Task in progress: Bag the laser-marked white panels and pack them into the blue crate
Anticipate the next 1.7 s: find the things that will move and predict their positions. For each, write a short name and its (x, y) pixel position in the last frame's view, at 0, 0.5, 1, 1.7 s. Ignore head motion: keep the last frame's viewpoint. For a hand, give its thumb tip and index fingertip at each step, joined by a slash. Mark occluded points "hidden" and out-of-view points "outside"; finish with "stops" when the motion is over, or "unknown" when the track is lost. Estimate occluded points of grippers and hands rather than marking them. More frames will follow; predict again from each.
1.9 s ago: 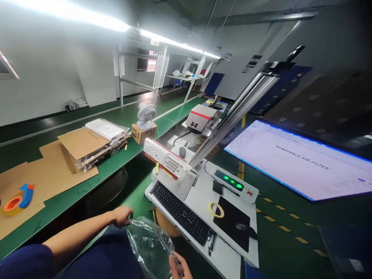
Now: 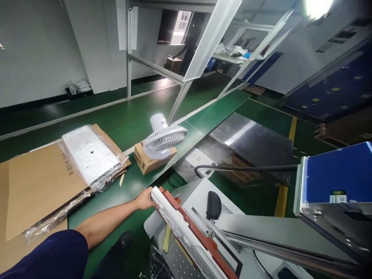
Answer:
white vented plastic panel: (185, 236) outside hidden hidden

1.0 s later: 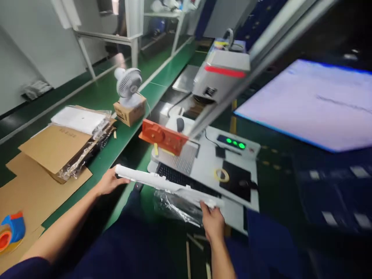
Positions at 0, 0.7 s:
white vented plastic panel: (169, 186) outside
left hand: (130, 181)/(128, 175) (104, 272)/(125, 237)
right hand: (201, 201)/(202, 204) (194, 250)/(205, 235)

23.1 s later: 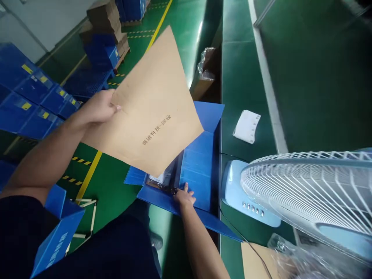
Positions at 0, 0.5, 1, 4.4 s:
blue crate with flaps: (183, 170) (185, 184) (180, 166) (180, 166)
right hand: (171, 190)/(173, 188) (209, 220)/(226, 216) (208, 222)/(224, 215) outside

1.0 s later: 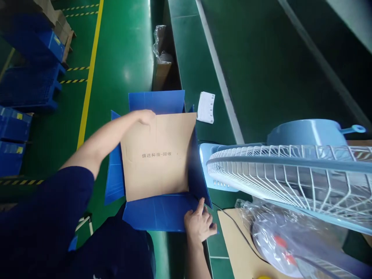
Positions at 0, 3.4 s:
right hand: (192, 211)/(203, 199) outside

